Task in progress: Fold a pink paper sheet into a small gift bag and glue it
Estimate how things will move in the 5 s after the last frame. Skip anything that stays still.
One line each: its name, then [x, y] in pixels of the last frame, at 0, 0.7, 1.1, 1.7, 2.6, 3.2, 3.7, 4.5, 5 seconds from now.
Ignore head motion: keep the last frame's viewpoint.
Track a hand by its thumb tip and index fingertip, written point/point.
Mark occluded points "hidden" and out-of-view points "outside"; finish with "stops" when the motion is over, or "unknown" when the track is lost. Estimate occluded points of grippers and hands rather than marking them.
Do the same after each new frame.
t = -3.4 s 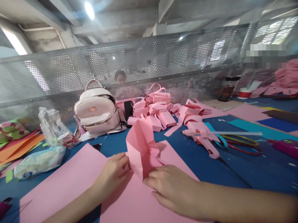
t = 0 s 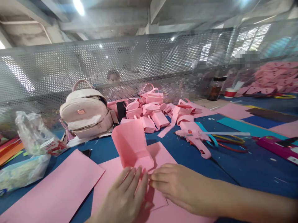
folded pink paper gift bag: [137, 156] [141, 152] [142, 152] [140, 161] [142, 156] [148, 155] stops
pink hot glue gun: [193, 137] [193, 137] [193, 137] [193, 137] [193, 137] [194, 139] [186, 178] [166, 170] [168, 170]
left hand: [151, 199]/[147, 174] [141, 168]/[151, 164] [134, 187]/[153, 167] [136, 207]/[150, 171] [151, 201]/[150, 185] [141, 172]/[146, 176] [139, 171]/[145, 173] stops
right hand: [161, 194]/[146, 186] [163, 165]/[160, 164] [155, 169]/[160, 167] [158, 164]/[160, 162] [197, 169]/[212, 179] [198, 147]/[190, 138] [187, 188]/[178, 182] [165, 182]/[155, 180] unknown

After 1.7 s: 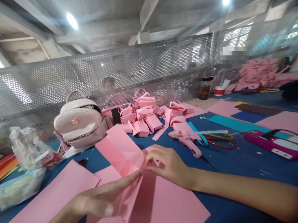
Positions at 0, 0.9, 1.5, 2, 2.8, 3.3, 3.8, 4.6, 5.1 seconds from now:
folded pink paper gift bag: [129, 166] [133, 160] [140, 159] stops
pink hot glue gun: [185, 137] [185, 137] [185, 139] [176, 179] [154, 173] [155, 172] [157, 171] [164, 174] [170, 177]
left hand: [125, 212]/[139, 175] [142, 205]/[141, 189] [133, 177]/[138, 180] [132, 176]/[137, 177] stops
right hand: [146, 167]/[148, 166] [186, 169]/[200, 177] [187, 146]/[180, 138] [173, 188]/[168, 184] [151, 184]/[143, 184] unknown

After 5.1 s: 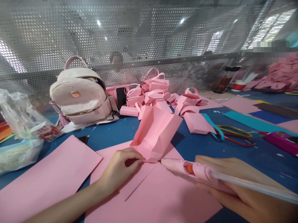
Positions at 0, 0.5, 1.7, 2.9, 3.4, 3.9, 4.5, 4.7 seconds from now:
folded pink paper gift bag: [151, 144] [151, 145] [149, 142] [148, 141] [152, 147] [148, 146] [143, 150] [141, 151]
pink hot glue gun: [195, 171] hidden hidden [215, 140] stops
left hand: [140, 161]/[146, 163] [140, 161]/[146, 164] [138, 158]/[143, 162] [137, 156]/[140, 162] [140, 164]/[144, 168] [122, 178]/[131, 174] [118, 145]/[121, 152] [120, 142]/[121, 148]

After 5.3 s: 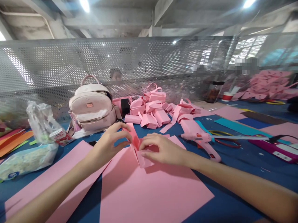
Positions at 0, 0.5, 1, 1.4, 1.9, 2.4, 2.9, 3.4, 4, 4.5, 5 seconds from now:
folded pink paper gift bag: [143, 152] [145, 153] [145, 154] [146, 154] [146, 154] [147, 155] [148, 154] [159, 166] [158, 169] [155, 172] [156, 176]
left hand: [129, 140]/[132, 143] [130, 140]/[133, 144] [130, 140]/[133, 145] [131, 140]/[134, 145] [131, 140]/[133, 145] [131, 141]/[133, 145] [134, 140]/[135, 128] [139, 148]/[141, 141] [135, 148]/[142, 135] [133, 158]/[133, 161] [137, 163]/[137, 167]
right hand: [141, 153]/[142, 155] [139, 155]/[142, 157] [139, 156]/[141, 158] [140, 157]/[141, 159] [141, 156]/[140, 159] [140, 158]/[139, 160] [139, 146]/[140, 148] [140, 145]/[142, 146] [137, 156]/[138, 157] [139, 170]/[136, 171] [139, 174]/[135, 176]

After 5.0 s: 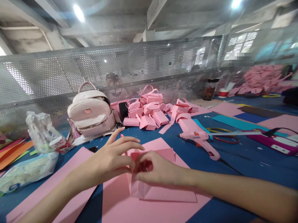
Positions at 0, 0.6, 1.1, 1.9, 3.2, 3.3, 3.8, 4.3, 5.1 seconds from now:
folded pink paper gift bag: [154, 178] [155, 180] [155, 179] [155, 178] [149, 174] [148, 174] [145, 158] [144, 144] [146, 148]
left hand: [134, 165]/[135, 170] [135, 164]/[136, 169] [136, 165]/[137, 170] [135, 164]/[136, 169] [135, 163]/[134, 168] [135, 164]/[135, 165] [134, 149]/[135, 131] [136, 152]/[132, 152] [126, 148]/[127, 149]
right hand: [137, 177]/[134, 179] [137, 178]/[135, 179] [136, 177]/[136, 179] [137, 176]/[135, 176] [139, 166]/[136, 173] [138, 167]/[135, 173] [139, 154]/[139, 157] [137, 143]/[136, 145] [140, 136]/[138, 140]

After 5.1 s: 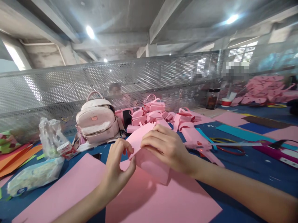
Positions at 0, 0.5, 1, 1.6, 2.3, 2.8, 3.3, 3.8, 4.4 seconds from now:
right hand: [144, 144]/[142, 148] [145, 143]/[143, 147] [146, 142]/[144, 146] [146, 144]/[143, 148] [146, 145]/[143, 147] [149, 138]/[145, 143] stops

